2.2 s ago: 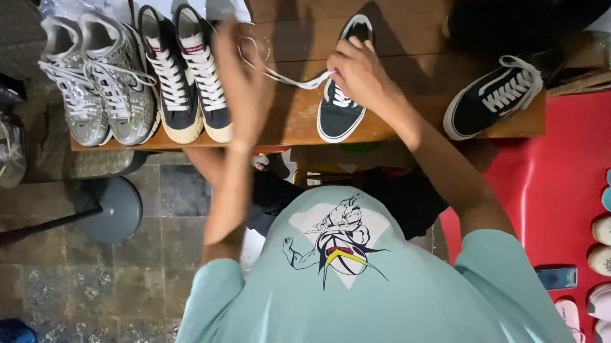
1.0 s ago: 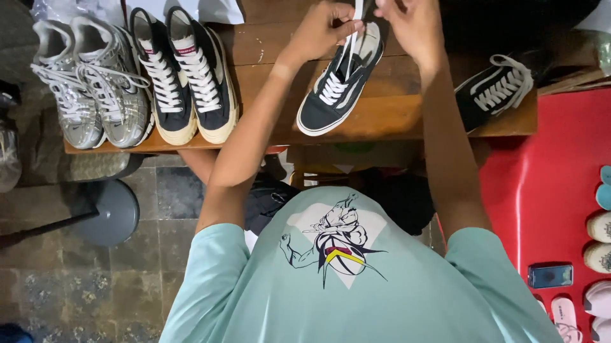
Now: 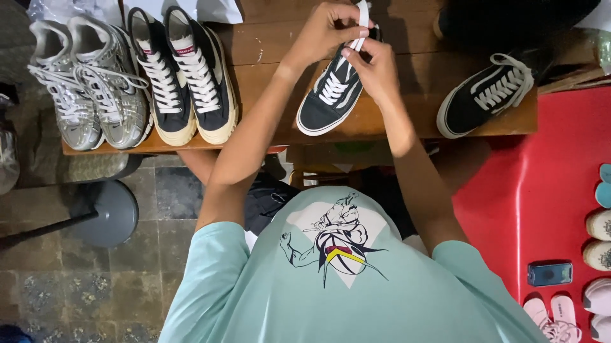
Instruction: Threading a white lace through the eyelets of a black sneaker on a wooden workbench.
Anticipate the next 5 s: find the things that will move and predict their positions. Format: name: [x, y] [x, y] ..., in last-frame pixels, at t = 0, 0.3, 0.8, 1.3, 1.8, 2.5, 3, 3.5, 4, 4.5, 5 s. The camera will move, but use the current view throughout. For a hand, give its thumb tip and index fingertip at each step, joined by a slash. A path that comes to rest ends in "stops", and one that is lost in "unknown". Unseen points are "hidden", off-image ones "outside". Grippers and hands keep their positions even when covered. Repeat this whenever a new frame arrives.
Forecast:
black low-top sneaker: [338, 80] [337, 79] [341, 81] [346, 70] [342, 71] [342, 73] [338, 68] [338, 68] [338, 68] [340, 71] [343, 71]
white shoelace: [347, 59] [345, 60] [348, 59] [353, 54] [352, 51] [339, 55] [337, 76] [335, 73] [337, 74] [340, 79] [342, 77]
left hand: [368, 28]/[368, 29] [349, 38]/[348, 56] [355, 71]/[361, 62] [361, 81]/[336, 45] [349, 72]/[335, 41] [344, 70]/[322, 41] [329, 14]/[333, 8] [263, 44]/[271, 38] [287, 101]/[290, 109] [331, 114]/[319, 91] [330, 68]/[324, 59]
right hand: [345, 49]/[350, 57] [350, 44]/[350, 52] [355, 40]/[349, 40] [360, 28]/[358, 41] [365, 23]/[358, 36] [337, 28]/[340, 42] outside outside [399, 74]/[406, 80] [349, 96]/[364, 74] [360, 67]/[360, 61]

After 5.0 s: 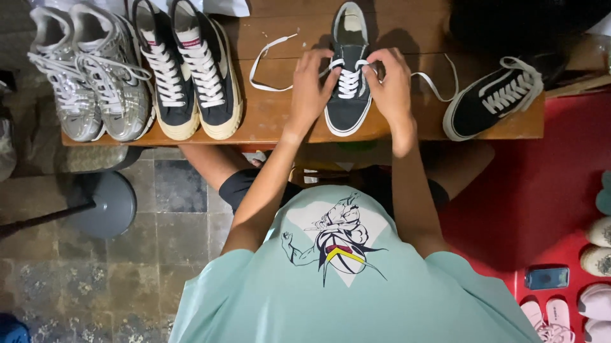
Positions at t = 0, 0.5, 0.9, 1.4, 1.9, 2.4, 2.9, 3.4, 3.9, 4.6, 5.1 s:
white shoelace: [348, 76] [346, 76] [345, 76] [345, 77] [348, 79] [347, 80] [360, 71] [356, 68] [353, 88] [357, 84] [351, 71]
left hand: [337, 67]/[331, 58] [334, 65]/[330, 69] [322, 73]/[321, 82] [324, 91]/[324, 98] [345, 97]/[341, 104] [342, 87]/[343, 67] [345, 63]/[351, 53] [307, 54]/[312, 44] [336, 88]/[362, 55] [354, 78]/[351, 71] [295, 46]/[294, 42]
right hand: [367, 66]/[368, 60] [369, 74]/[364, 70] [375, 87]/[370, 85] [386, 83]/[379, 77] [389, 83]/[380, 78] [380, 85]/[379, 76] [414, 92]/[413, 90] [499, 120]/[495, 109] [494, 93]/[485, 98] [373, 80]/[391, 67] [425, 105]/[436, 88]

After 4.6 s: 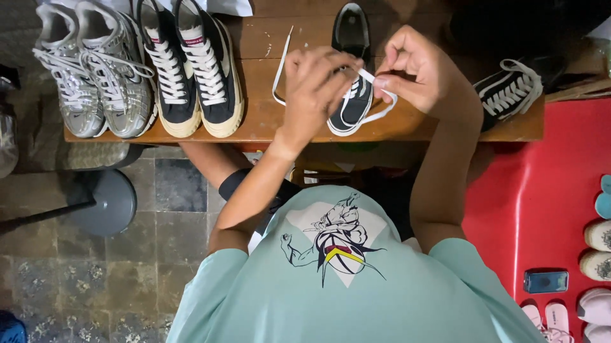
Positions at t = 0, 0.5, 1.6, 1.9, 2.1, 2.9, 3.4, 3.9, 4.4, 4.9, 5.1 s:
white shoelace: [361, 82] [355, 69] [343, 81] [343, 81] [344, 81] [344, 83] [347, 80] [348, 75] stops
left hand: [358, 76]/[355, 68] [300, 45]/[299, 40] [327, 65]/[327, 63] [330, 65]/[330, 64] [332, 64]/[333, 64] [337, 63]/[335, 61] [342, 61]/[344, 57] [338, 63]/[343, 61] [336, 64]/[341, 63] [342, 37]/[357, 32] [341, 40]/[347, 47]
right hand: [377, 78]/[395, 65] [428, 104]/[439, 88] [352, 60]/[350, 58] [350, 62]/[349, 57] [349, 62]/[348, 58] [345, 62]/[345, 62] [351, 60]/[352, 56] [448, 50]/[451, 44] [563, 77]/[571, 70] [507, 55]/[513, 48] [469, 49]/[476, 31]

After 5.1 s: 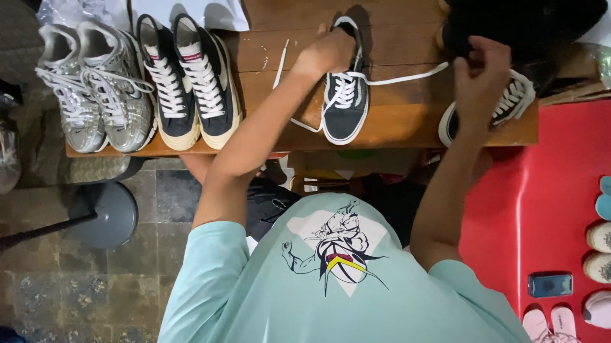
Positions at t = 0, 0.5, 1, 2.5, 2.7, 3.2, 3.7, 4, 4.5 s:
white shoelace: [345, 85] [344, 85] [344, 82] [345, 83] [344, 83] [343, 84] [346, 79] [343, 82] [309, 107]
left hand: [336, 51]/[342, 57] [347, 62]/[350, 62] [339, 67]/[352, 60] [346, 73]/[349, 69] [345, 72]/[351, 67] [341, 77]/[350, 71] [323, 61]/[325, 48] [327, 123]/[322, 111] [305, 121]/[310, 119]
right hand: [461, 58]/[467, 41] [353, 79]/[360, 72] [372, 68]/[372, 73] [369, 60]/[370, 60] [367, 58]/[370, 61] [366, 58]/[370, 62] [417, 83]/[417, 80] [414, 18]/[425, 9] [314, 81]/[288, 70]

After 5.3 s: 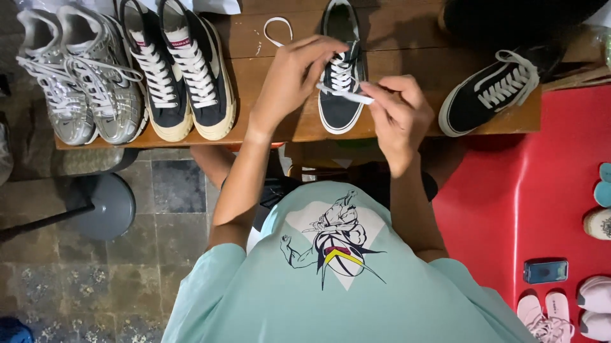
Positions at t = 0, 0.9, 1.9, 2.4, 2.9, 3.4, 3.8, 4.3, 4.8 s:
white shoelace: [342, 84] [359, 89] [341, 69] [341, 75] [339, 72] [343, 75] [352, 71] stops
left hand: [326, 60]/[349, 53] [347, 92]/[347, 93] [286, 78]/[290, 80] [281, 94]/[286, 104] [275, 93]/[280, 114] [327, 75]/[333, 67] [343, 67]/[347, 58] [343, 65]/[349, 60] [345, 57]/[345, 59]
right hand: [378, 89]/[364, 85] [446, 70]/[434, 78] [450, 53]/[448, 50] [405, 46]/[412, 39] [377, 58]/[375, 51] [368, 63]/[369, 58] [365, 61]/[368, 57] [361, 61]/[365, 62] [361, 64]/[360, 61]

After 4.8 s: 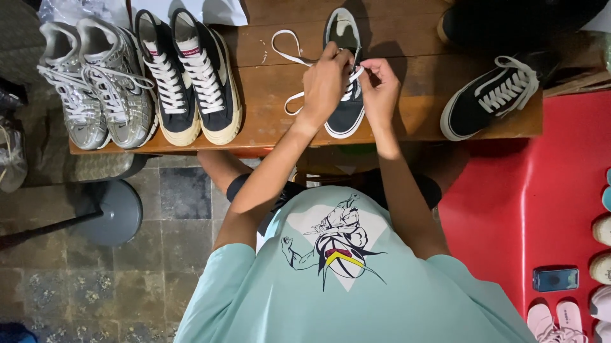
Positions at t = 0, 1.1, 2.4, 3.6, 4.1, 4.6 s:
white shoelace: [351, 79] [341, 76] [332, 66] [330, 66] [330, 66] [332, 70]
left hand: [346, 63]/[346, 64] [304, 61]/[314, 60] [86, 37]/[87, 44] [97, 46]/[99, 48] [95, 44]/[98, 48] [175, 41]/[134, 19]

